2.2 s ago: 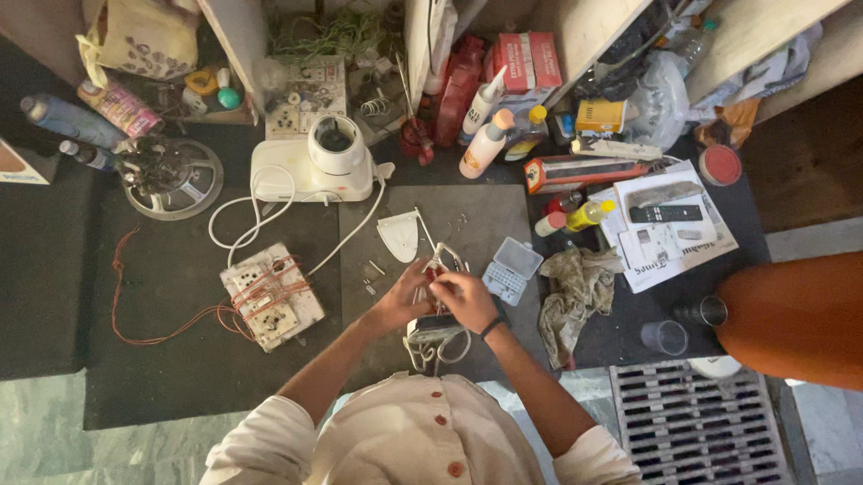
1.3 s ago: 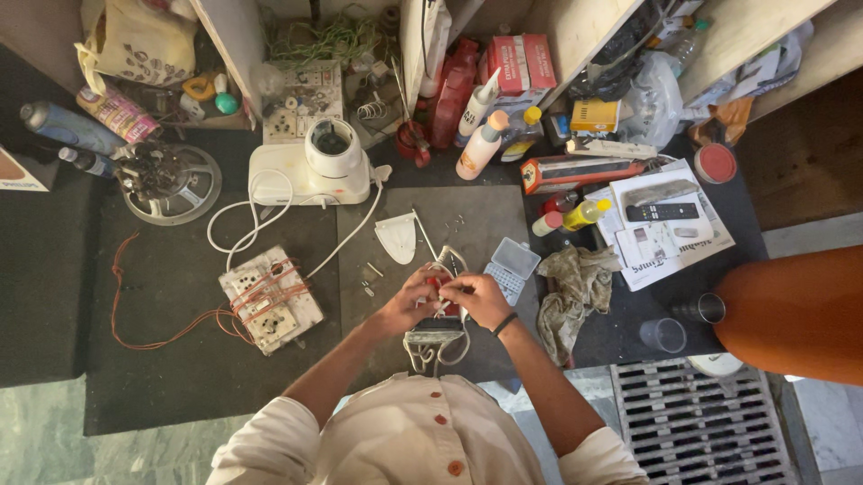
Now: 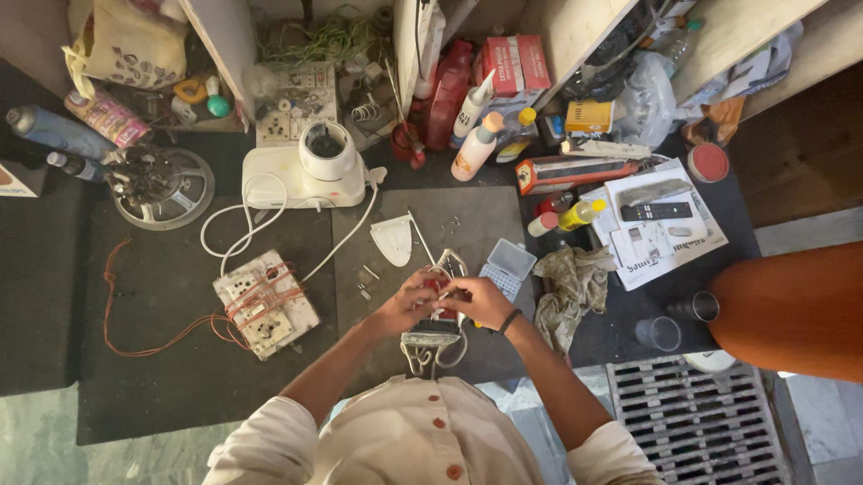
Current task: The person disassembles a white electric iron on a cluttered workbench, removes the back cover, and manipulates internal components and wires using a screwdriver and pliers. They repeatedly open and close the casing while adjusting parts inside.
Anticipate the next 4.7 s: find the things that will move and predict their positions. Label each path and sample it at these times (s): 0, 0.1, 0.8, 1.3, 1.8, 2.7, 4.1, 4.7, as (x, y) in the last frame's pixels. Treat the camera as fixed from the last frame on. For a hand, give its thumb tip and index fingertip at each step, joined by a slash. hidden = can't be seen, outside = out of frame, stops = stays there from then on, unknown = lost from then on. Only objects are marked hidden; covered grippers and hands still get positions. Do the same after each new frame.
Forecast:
white and red electric iron: (434, 306) (433, 304) (435, 303) (436, 303) (437, 300) (438, 293) (438, 287) (438, 282)
left hand: (437, 309)/(434, 307) (435, 310)/(435, 307) (438, 303)/(439, 302) (442, 297)/(440, 294) (434, 296)/(449, 276) (435, 315)/(427, 258) (437, 283)/(427, 245) (434, 302)/(422, 270)
right hand: (442, 306)/(445, 298) (441, 306)/(444, 300) (445, 290)/(444, 293) (450, 287)/(448, 288) (439, 334)/(442, 310) (452, 321)/(454, 297) (436, 296)/(457, 265) (437, 287)/(457, 261)

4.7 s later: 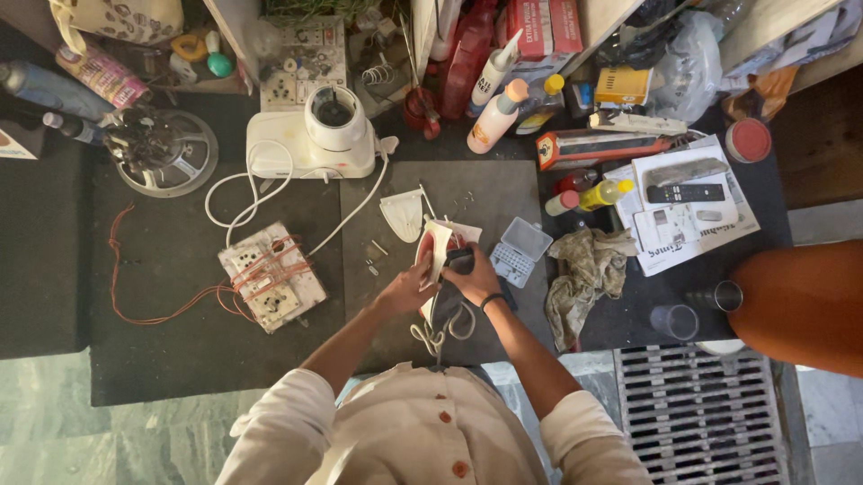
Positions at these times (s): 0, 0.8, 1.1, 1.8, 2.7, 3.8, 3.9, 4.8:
left hand: (439, 286)/(427, 251) (432, 290)/(427, 253) (435, 290)/(430, 255) (444, 291)/(442, 255) (444, 288)/(431, 249) (435, 318)/(420, 276) (436, 316)/(423, 271) (441, 312)/(421, 270)
right hand: (443, 272)/(465, 244) (442, 270)/(463, 247) (447, 272)/(466, 247) (449, 276)/(480, 241) (431, 302)/(483, 257) (427, 318)/(475, 271) stops

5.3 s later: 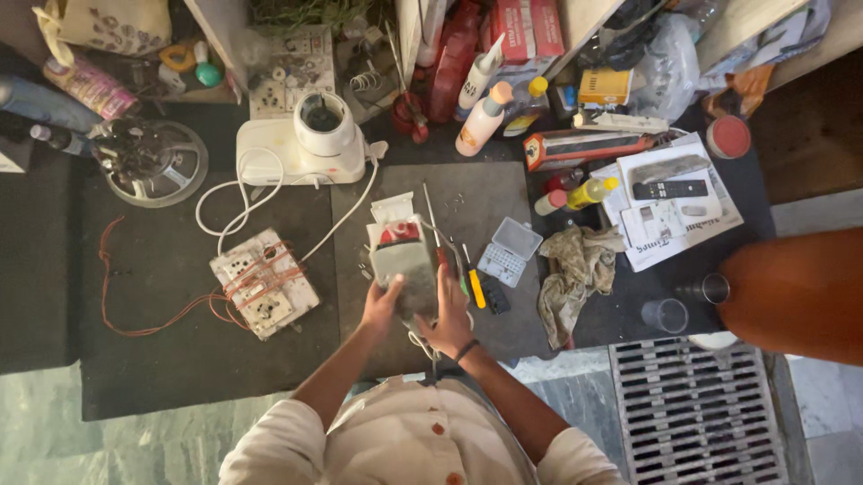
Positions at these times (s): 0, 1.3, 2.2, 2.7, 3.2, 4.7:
white and red electric iron: (403, 267) (404, 287) (406, 289) (407, 288) (410, 283) (414, 280)
left hand: (399, 278)/(399, 269) (407, 287)/(389, 252) stops
right hand: (418, 319)/(448, 268) (408, 292)/(390, 249) (406, 298)/(408, 258) (407, 291)/(406, 257) (407, 302)/(424, 267) (411, 314)/(430, 285)

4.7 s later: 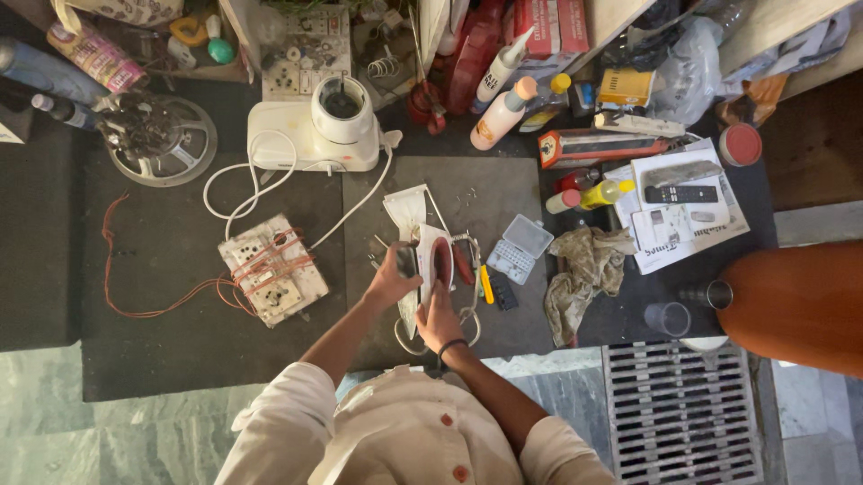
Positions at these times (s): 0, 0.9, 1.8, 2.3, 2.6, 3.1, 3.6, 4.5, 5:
left hand: (420, 278)/(407, 243) (423, 280)/(399, 236) (429, 295)/(418, 253) (433, 298)/(420, 262) (432, 294)/(420, 260) (420, 287)/(406, 250) (418, 286)/(407, 245) (412, 291)/(406, 270) (411, 280)/(397, 267)
right hand: (419, 307)/(440, 279) (413, 307)/(437, 278) (436, 232)/(428, 247) (444, 230)/(426, 241) (443, 230)/(423, 236) (429, 247)/(435, 238) (421, 287)/(409, 257) (418, 298)/(416, 264) (422, 285)/(436, 256)

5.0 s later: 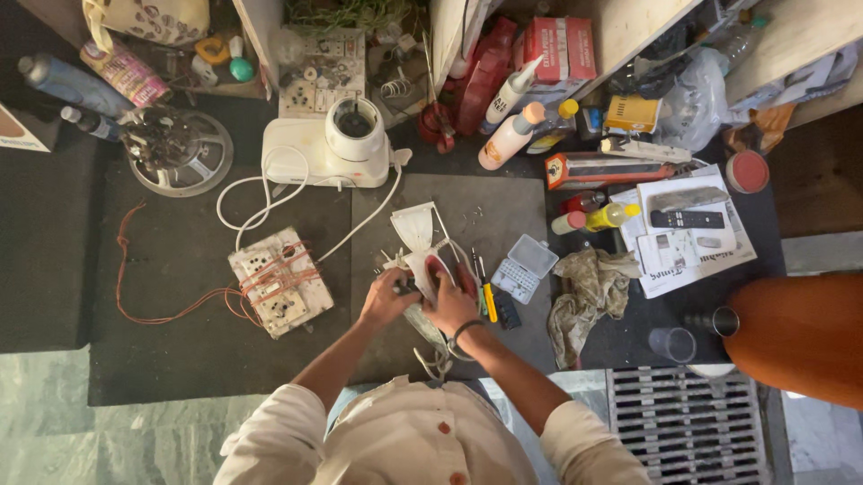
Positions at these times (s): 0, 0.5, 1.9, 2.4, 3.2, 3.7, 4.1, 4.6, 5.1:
white and red electric iron: (427, 292) (428, 289) (426, 295) (428, 295) (424, 297) (433, 294) (449, 285) (463, 278) (469, 281)
left hand: (417, 296)/(403, 283) (414, 290)/(403, 286) (406, 314)/(403, 286) (411, 314)/(402, 290) (387, 310)/(388, 288) (419, 315)/(428, 287) (413, 246)/(410, 228) (456, 260)/(468, 245) (462, 270)/(466, 242)
right hand: (427, 301)/(442, 273) (434, 316)/(445, 284) (445, 324)/(446, 293) (453, 325)/(450, 295) (448, 316)/(440, 300) (429, 268)/(423, 272) (468, 277)/(458, 281) (476, 298)/(491, 275) (459, 325)/(460, 296)

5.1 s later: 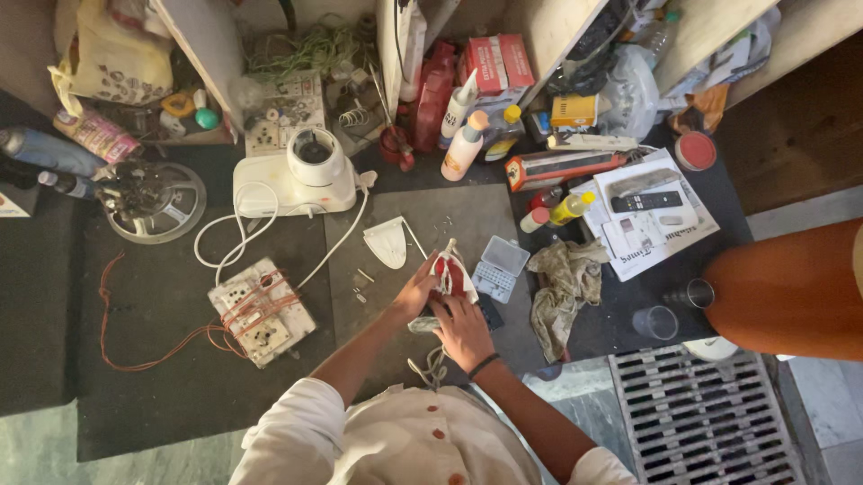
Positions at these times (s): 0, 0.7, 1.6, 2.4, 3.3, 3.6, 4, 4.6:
white and red electric iron: (442, 288) (443, 292) (439, 291) (441, 294) (432, 301) (432, 300) (430, 302) (421, 295)
left hand: (435, 279)/(437, 253) (435, 282)/(446, 253) (433, 272)/(440, 249) (432, 284)/(442, 249) (419, 295)/(424, 268) (418, 293)/(430, 269) (419, 297)/(425, 269) (417, 329)/(408, 272)
right hand: (436, 332)/(433, 303) (441, 329)/(435, 311) (438, 331)/(434, 312) (437, 336)/(431, 317) (452, 305)/(453, 291) (454, 299)/(452, 297) (452, 306)/(454, 306) (448, 311)/(439, 312)

